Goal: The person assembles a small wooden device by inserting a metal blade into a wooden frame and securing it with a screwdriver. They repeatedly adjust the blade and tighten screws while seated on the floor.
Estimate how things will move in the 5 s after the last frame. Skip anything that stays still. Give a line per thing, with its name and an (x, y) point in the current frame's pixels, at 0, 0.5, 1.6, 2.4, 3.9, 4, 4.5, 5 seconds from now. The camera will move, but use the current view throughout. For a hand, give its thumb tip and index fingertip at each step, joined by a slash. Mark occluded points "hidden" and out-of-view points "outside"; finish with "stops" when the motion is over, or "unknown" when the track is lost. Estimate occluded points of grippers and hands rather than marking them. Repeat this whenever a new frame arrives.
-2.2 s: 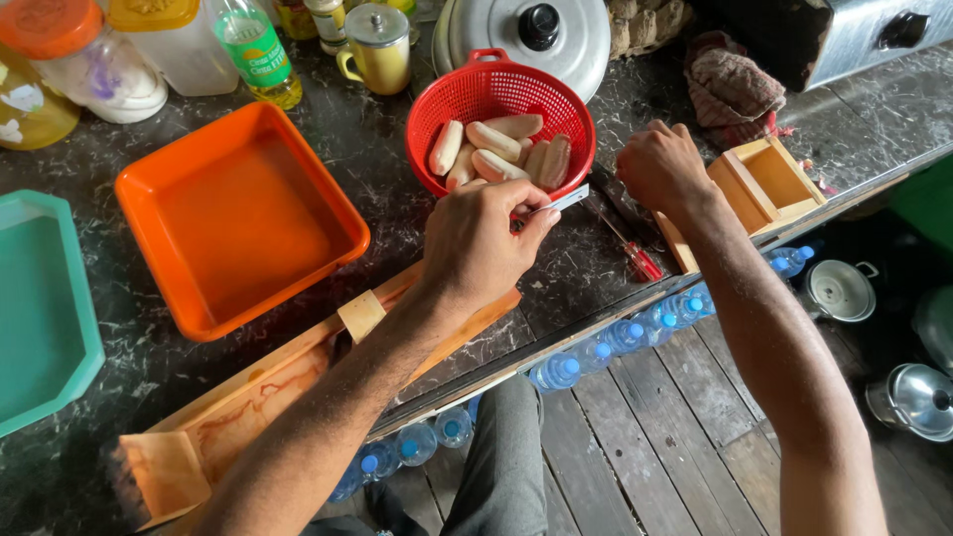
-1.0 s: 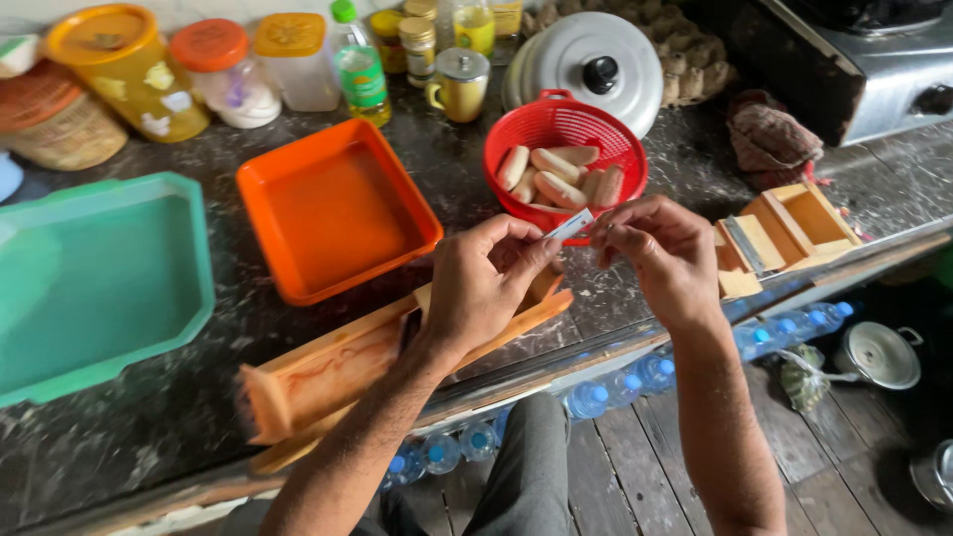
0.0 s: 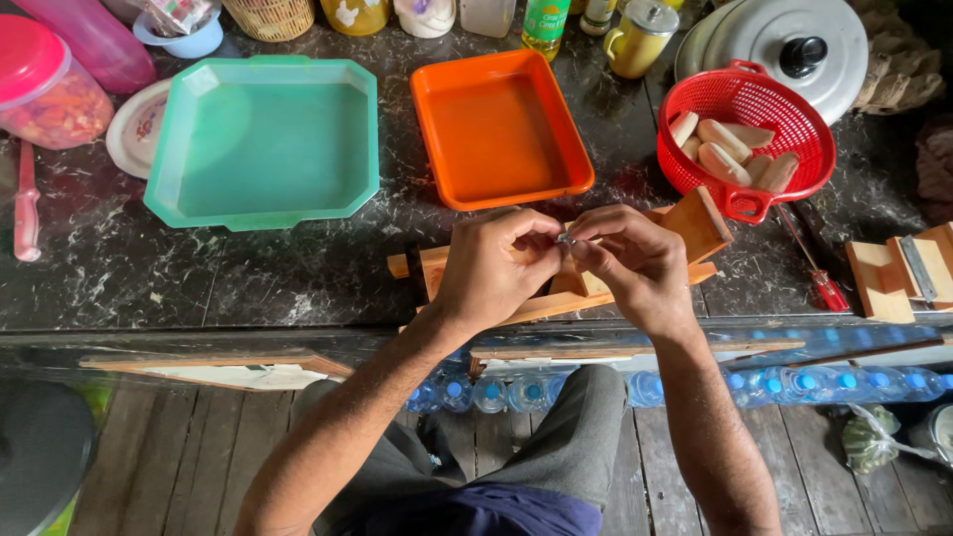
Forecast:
small flat metal blade: (564, 240) (570, 257) (569, 276) (564, 266) (563, 248) (563, 247) (564, 240) (571, 230)
left hand: (562, 244)/(558, 233) (559, 280)/(558, 276) (553, 302)/(555, 300) (557, 280)/(560, 258) (565, 260)/(560, 252) (568, 259)/(565, 251) (562, 242)/(563, 236) (561, 241)/(560, 224)
right hand: (581, 250)/(577, 239) (604, 251)/(596, 246) (596, 272)/(588, 268) (589, 273)/(586, 261) (574, 248)/(577, 236) (574, 248)/(579, 234) (592, 239)/(598, 227) (578, 240)/(587, 225)

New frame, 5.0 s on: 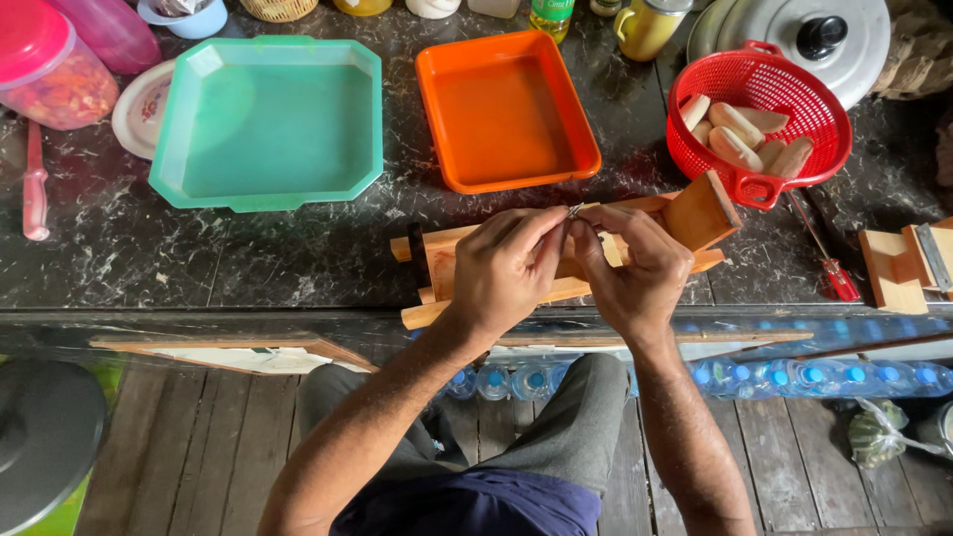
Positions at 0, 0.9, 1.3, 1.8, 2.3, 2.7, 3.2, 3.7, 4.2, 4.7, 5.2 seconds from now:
small flat metal blade: (573, 213) (579, 210) (571, 211) (561, 211) (587, 224) (607, 234) (751, 273) (799, 281) (799, 258) (715, 186) (455, 100)
red-handled screwdriver: (823, 255) (823, 255) (823, 255) (823, 255) (823, 255) (823, 255) (828, 226) (812, 244) (944, 254) (906, 195) (591, 168)
left hand: (563, 224)/(562, 207) (566, 230)/(566, 208) (567, 237)/(568, 222) (549, 228)/(549, 208) (565, 242)/(563, 226) (602, 247)/(596, 225) (754, 261)/(747, 255) (809, 267)/(797, 263) (810, 248)/(798, 241) (723, 179)/(723, 156) (458, 110)/(456, 98)
right hand: (580, 223)/(591, 208) (589, 216)/(590, 214) (592, 215)/(594, 223) (568, 224)/(577, 210) (576, 228)/(580, 218) (604, 249)/(626, 235) (844, 228)/(853, 226) (822, 254)/(826, 251) (921, 281)/(923, 283) (903, 215)/(923, 190) (616, 197)/(597, 153)

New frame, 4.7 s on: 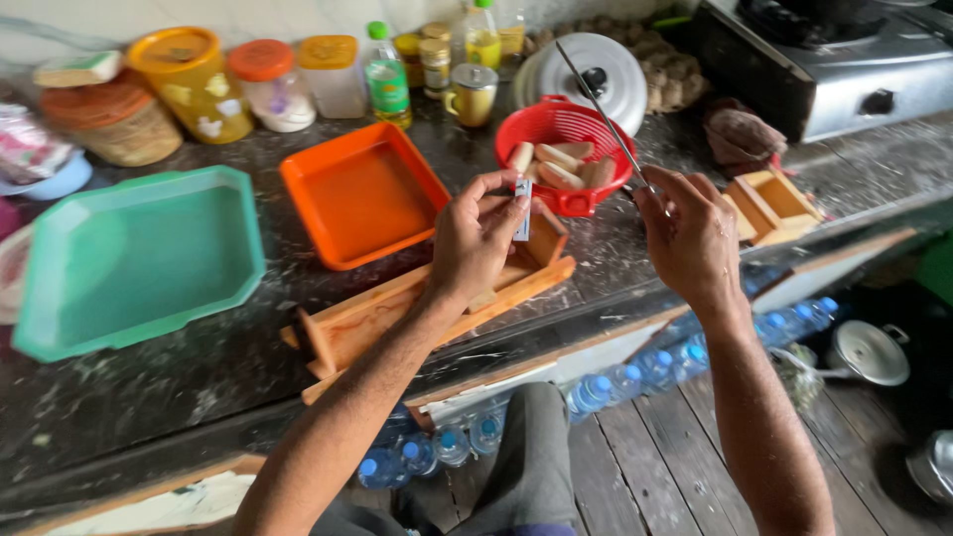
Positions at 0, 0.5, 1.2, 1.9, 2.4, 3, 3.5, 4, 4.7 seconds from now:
small flat metal blade: (523, 208) (305, 197) (254, 220) (262, 221) (266, 217) hidden hidden hidden hidden
red-handled screwdriver: (643, 180) (418, 222) (363, 243) (370, 244) (379, 237) (412, 255) (411, 250) (431, 243) (427, 238)
left hand: (523, 202)/(521, 187) (309, 204)/(306, 195) (258, 223)/(255, 216) (264, 223)/(262, 216) (270, 222)/(265, 214) (304, 222)/(295, 197) (320, 216)/(320, 196) (342, 212)/(339, 193) (330, 202)/(327, 187)
right hand: (642, 194)/(647, 175) (449, 235)/(421, 207) (399, 257)/(374, 236) (408, 257)/(378, 238) (432, 248)/(376, 232) (415, 266)/(402, 236) (424, 257)/(406, 238) (444, 259)/(412, 225) (436, 241)/(427, 245)

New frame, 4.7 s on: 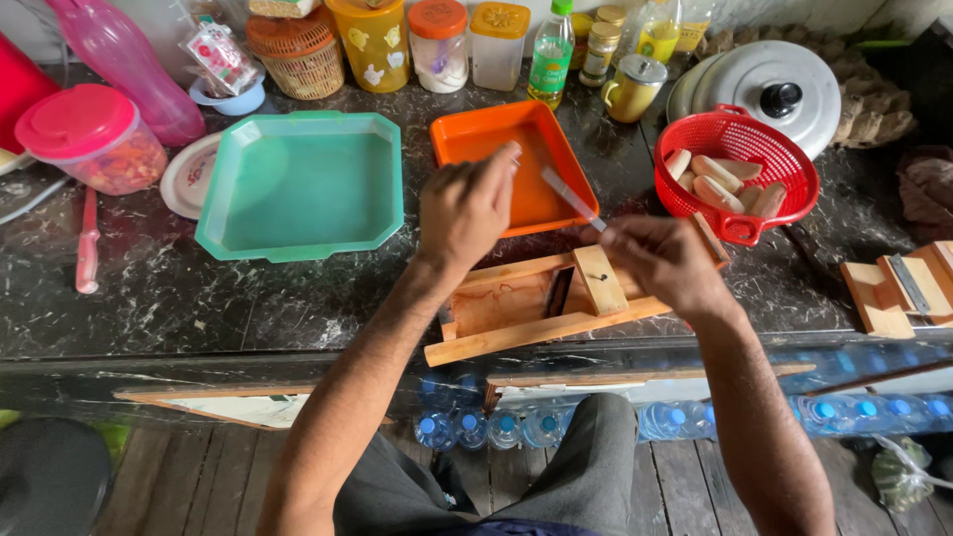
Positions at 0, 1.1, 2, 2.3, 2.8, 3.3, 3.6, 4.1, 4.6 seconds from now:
small flat metal blade: hidden (536, 192) (454, 159) (447, 159) (448, 161) (445, 157) (445, 159) (442, 161) (443, 168)
red-handled screwdriver: (605, 229) (602, 314) (607, 241) (595, 246) (589, 247) (589, 245) (587, 246) (578, 244) (573, 249)
left hand: (514, 168)/(517, 153) (539, 199)/(534, 187) (459, 166)/(452, 153) (448, 164)/(446, 153) (449, 164)/(448, 154) (446, 164)/(445, 156) (447, 166)/(444, 155) (447, 169)/(444, 161) (445, 174)/(444, 168)
right hand: (612, 234)/(596, 235) (615, 257)/(629, 258) (625, 263)/(615, 234) (611, 264)/(599, 233) (604, 263)/(591, 233) (606, 264)/(593, 232) (603, 265)/(591, 233) (611, 272)/(584, 236) (604, 272)/(575, 247)

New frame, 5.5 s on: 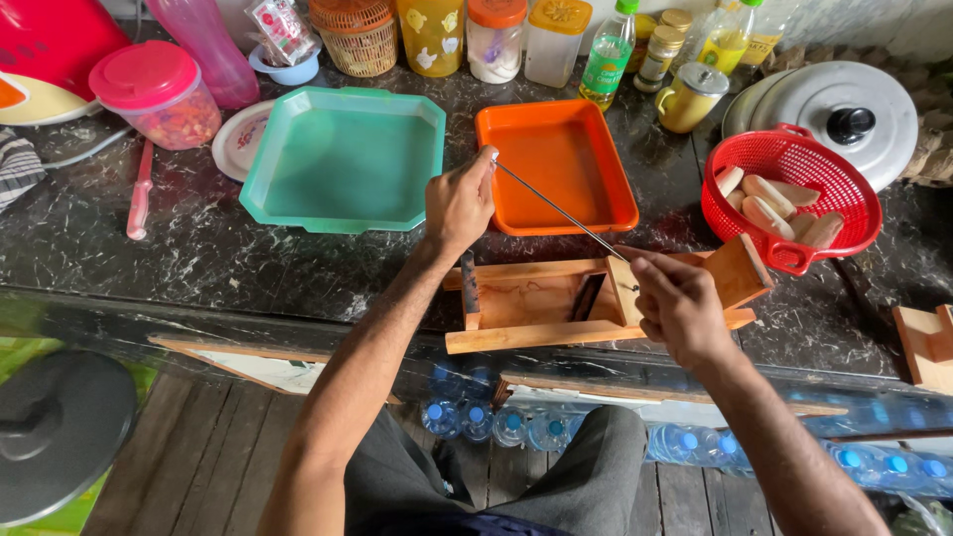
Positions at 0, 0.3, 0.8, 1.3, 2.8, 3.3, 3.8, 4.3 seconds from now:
small flat metal blade: (493, 159) (490, 165) (490, 164) (492, 176) (515, 162) (513, 167) (522, 154) (523, 159)
left hand: (490, 167)/(490, 147) (488, 169)/(489, 156) (490, 171)/(491, 160) (493, 177)/(496, 163) (515, 167)/(516, 153) (514, 173)/(515, 159) (518, 162)/(522, 145) (524, 164)/(526, 148)
right hand: (630, 279)/(629, 248) (635, 276)/(639, 246) (639, 277)/(618, 241) (629, 269)/(627, 250) (631, 282)/(630, 269) (636, 273)/(627, 244) (623, 273)/(621, 254) (644, 279)/(631, 251)

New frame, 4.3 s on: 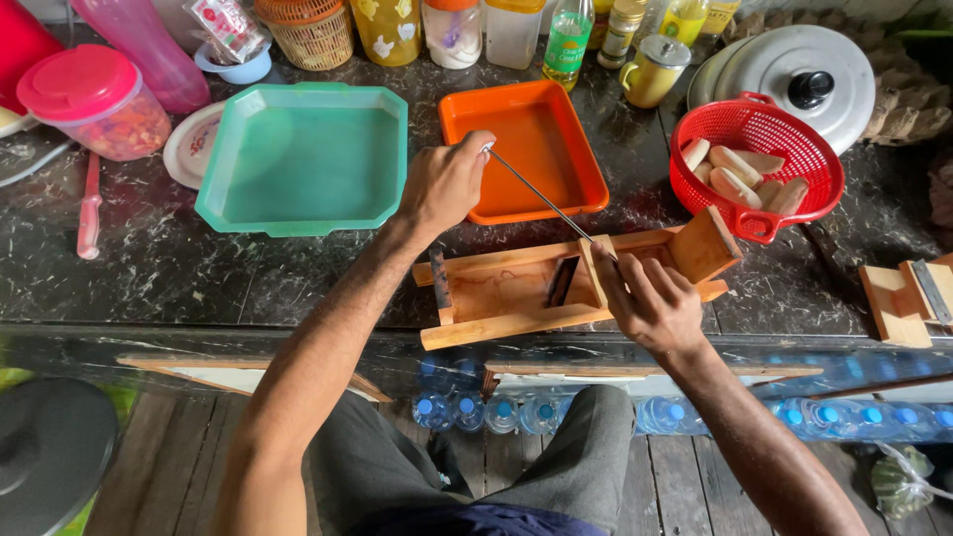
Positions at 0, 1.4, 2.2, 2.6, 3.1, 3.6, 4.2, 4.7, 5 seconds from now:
small flat metal blade: (485, 149) (501, 155) (513, 168) (526, 156) (539, 168) (589, 230) (674, 263) (761, 245) (775, 242)
red-handled screwdriver: (597, 246) (620, 273) (631, 283) (627, 272) (663, 283) (670, 279) (684, 300) (684, 292) (684, 292)
left hand: (487, 154)/(488, 137) (499, 159)/(502, 146) (510, 168)/(514, 156) (525, 161)/(527, 146) (547, 166)/(551, 151) (603, 218)/(599, 203) (689, 250)/(686, 237) (774, 234)/(762, 223) (787, 228)/(774, 218)
right hand: (615, 266)/(600, 238) (615, 272)/(611, 258) (630, 284)/(621, 269) (636, 294)/(627, 276) (672, 291)/(664, 276) (671, 279)/(675, 279) (689, 301)/(706, 291) (816, 256)/(818, 253) (792, 247)/(800, 245)

